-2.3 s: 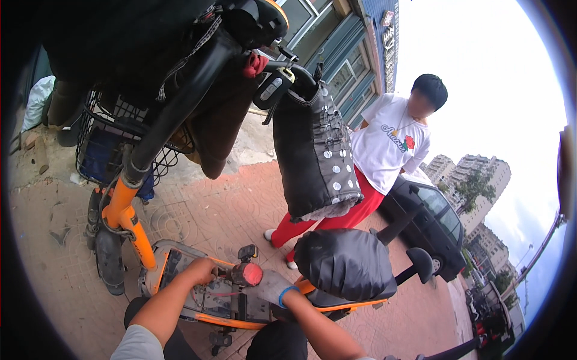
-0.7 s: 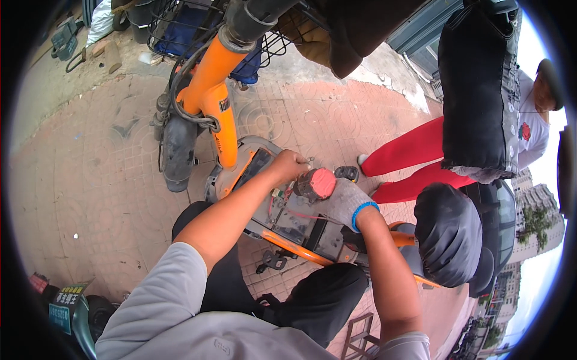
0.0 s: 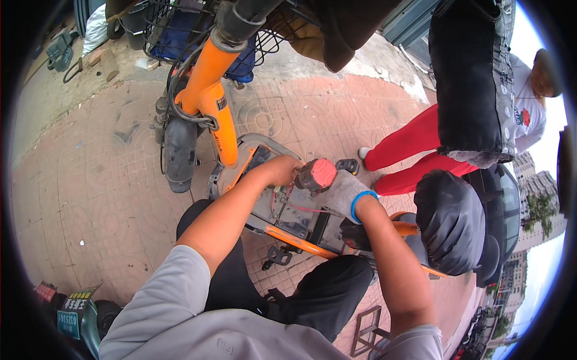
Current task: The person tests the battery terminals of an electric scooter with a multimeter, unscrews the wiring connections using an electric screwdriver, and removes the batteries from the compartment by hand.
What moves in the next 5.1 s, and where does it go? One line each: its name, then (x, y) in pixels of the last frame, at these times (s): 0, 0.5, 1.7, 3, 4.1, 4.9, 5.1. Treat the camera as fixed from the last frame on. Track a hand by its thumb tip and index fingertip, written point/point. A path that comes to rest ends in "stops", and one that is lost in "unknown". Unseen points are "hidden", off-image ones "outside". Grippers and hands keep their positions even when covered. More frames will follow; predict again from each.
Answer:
red and black cordless screwdriver: (316, 177) (315, 178) (377, 221) (355, 274) (376, 273) (374, 222) (365, 209)
left hand: (292, 179)/(301, 175) (286, 184)/(302, 175) (290, 168)/(296, 159) (305, 177)/(302, 173) (227, 254)/(224, 254) (281, 222)/(282, 213) (293, 192)/(297, 184)
right hand: (321, 196)/(319, 192) (312, 200)/(314, 192) (360, 236)/(371, 220) (358, 278)/(365, 267) (374, 278)/(388, 255) (364, 239)/(371, 224) (361, 226)/(368, 213)

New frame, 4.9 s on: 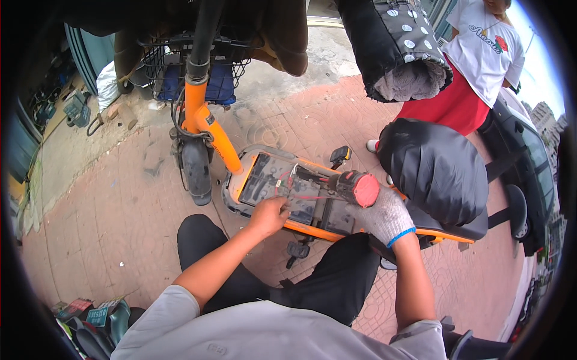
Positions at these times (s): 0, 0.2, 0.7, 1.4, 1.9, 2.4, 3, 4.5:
red and black cordless screwdriver: (357, 189) (348, 179) (338, 174) (372, 181) (364, 165) (369, 179) stops
left hand: (287, 213)/(287, 205) (292, 185)/(295, 177) (314, 183)/(318, 177) (347, 194)/(352, 192) (335, 174)/(340, 170) (347, 190)/(351, 186) (346, 191)/(347, 190) (338, 197)/(343, 192)
right hand: (349, 206)/(357, 192) (346, 195)/(353, 184) (337, 191)/(344, 183) (360, 192)/(370, 200) (352, 173)/(358, 178) (359, 189)/(366, 198) (358, 187)/(363, 198) (356, 188)/(360, 197)

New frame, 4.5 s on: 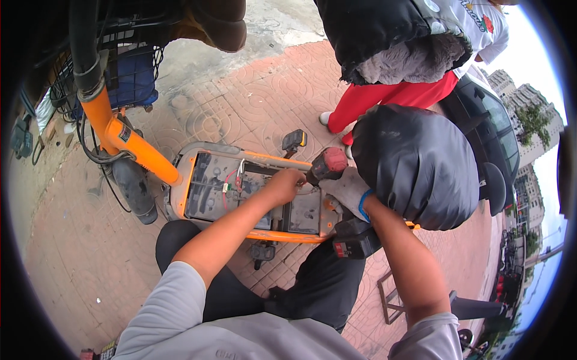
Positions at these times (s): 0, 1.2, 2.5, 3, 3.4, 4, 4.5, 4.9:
red and black cordless screwdriver: (332, 169) (342, 174) (342, 177) (344, 174) (345, 178) (337, 201) (338, 196) (340, 194)
left hand: (297, 188)/(302, 181) (300, 185)/(302, 181) (315, 189)/(322, 184) (313, 189)/(321, 184) (314, 190)/(322, 185) (313, 189)/(320, 183) stops
right hand: (319, 183)/(325, 193) (338, 194)/(338, 189) (337, 195)/(330, 186) (337, 192)/(332, 187) (337, 197)/(332, 189) (335, 175)/(330, 182) stops

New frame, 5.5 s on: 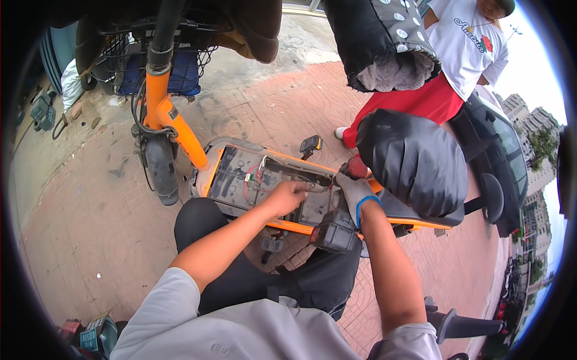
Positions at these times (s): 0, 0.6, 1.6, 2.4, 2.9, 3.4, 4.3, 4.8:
red and black cordless screwdriver: (344, 196) (362, 214) (374, 245) (327, 223) (304, 203) (289, 191) (283, 169) (284, 171)
left hand: (306, 194)/(309, 190) (300, 195)/(300, 193) (251, 227)/(251, 226) (225, 253)/(223, 253) (261, 200)/(257, 193) (257, 193)/(257, 187) stops
right hand: (339, 179)/(338, 185) (347, 229)/(347, 229) (353, 264)/(354, 251) (319, 243)/(319, 231) (295, 221)/(302, 207) (284, 207)/(290, 197) (285, 189)/(284, 172) (284, 191)/(284, 172)

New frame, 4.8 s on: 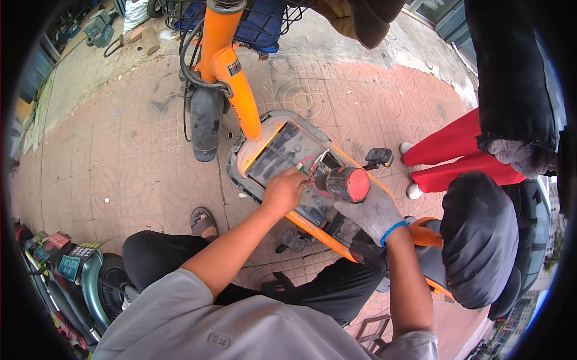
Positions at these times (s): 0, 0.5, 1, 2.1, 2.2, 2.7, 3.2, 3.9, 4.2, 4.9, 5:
red and black cordless screwdriver: (347, 184) (329, 166) (329, 168) (366, 236) (362, 260) (235, 236) (244, 242) (262, 268) stops
red battery wire: hidden hidden hidden (324, 186) (333, 193) (340, 201) (332, 204) (337, 204) (331, 201) (336, 200) (339, 202)
left hand: (303, 185)/(305, 180) (301, 186)/(302, 179) (301, 186)/(303, 179) (306, 183)/(306, 176) (307, 181)/(306, 173) (308, 191)/(313, 184) (302, 211)/(301, 203) (309, 209)/(309, 202) (300, 208)/(302, 199) (306, 198)/(305, 191) (305, 198)/(304, 191)
right hand: (336, 203)/(344, 180) (320, 190)/(333, 179) (327, 186)/(333, 180) (344, 251)/(356, 230) (337, 272)/(347, 249) (249, 242)/(252, 232) (249, 247)/(254, 237) (348, 196)/(342, 193) (333, 194)/(332, 189) (335, 197)/(330, 196) (330, 202)/(327, 202)

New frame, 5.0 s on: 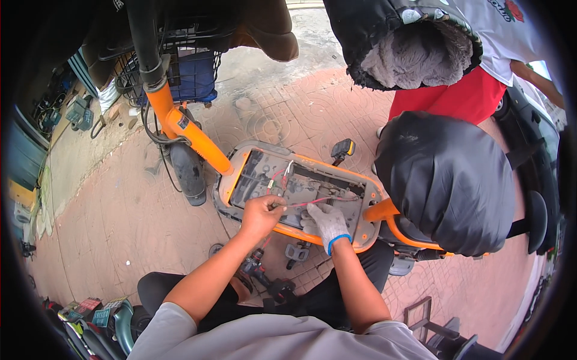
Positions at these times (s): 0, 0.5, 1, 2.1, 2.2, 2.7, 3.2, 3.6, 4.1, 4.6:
dusty gray scooter battery: (348, 216) (348, 216) (348, 216) (348, 216) (348, 216) (333, 220) (337, 218) (288, 189) (161, 227) (156, 274)
red battery wire: (313, 202) (306, 210) (290, 220) (304, 191) (303, 193) (328, 155) (332, 150) (321, 120) (161, 155) (149, 257)
left hand: (283, 209)/(282, 204) (284, 219)/(281, 213) (279, 224)/(279, 221) (273, 202)/(275, 197) (272, 206)/(273, 201) (279, 220)/(284, 215) (274, 219)/(283, 211) (255, 204)/(262, 196) (202, 233)/(177, 205) (166, 272)/(149, 276)
right hand: (308, 205)/(308, 207) (325, 201)/(323, 191) (302, 218)/(299, 211) (320, 195)/(324, 187) (316, 192)/(323, 184) (316, 180)/(316, 182) (320, 167)/(321, 169) (307, 163)/(305, 159) (161, 201)/(165, 203) (206, 251)/(204, 239)

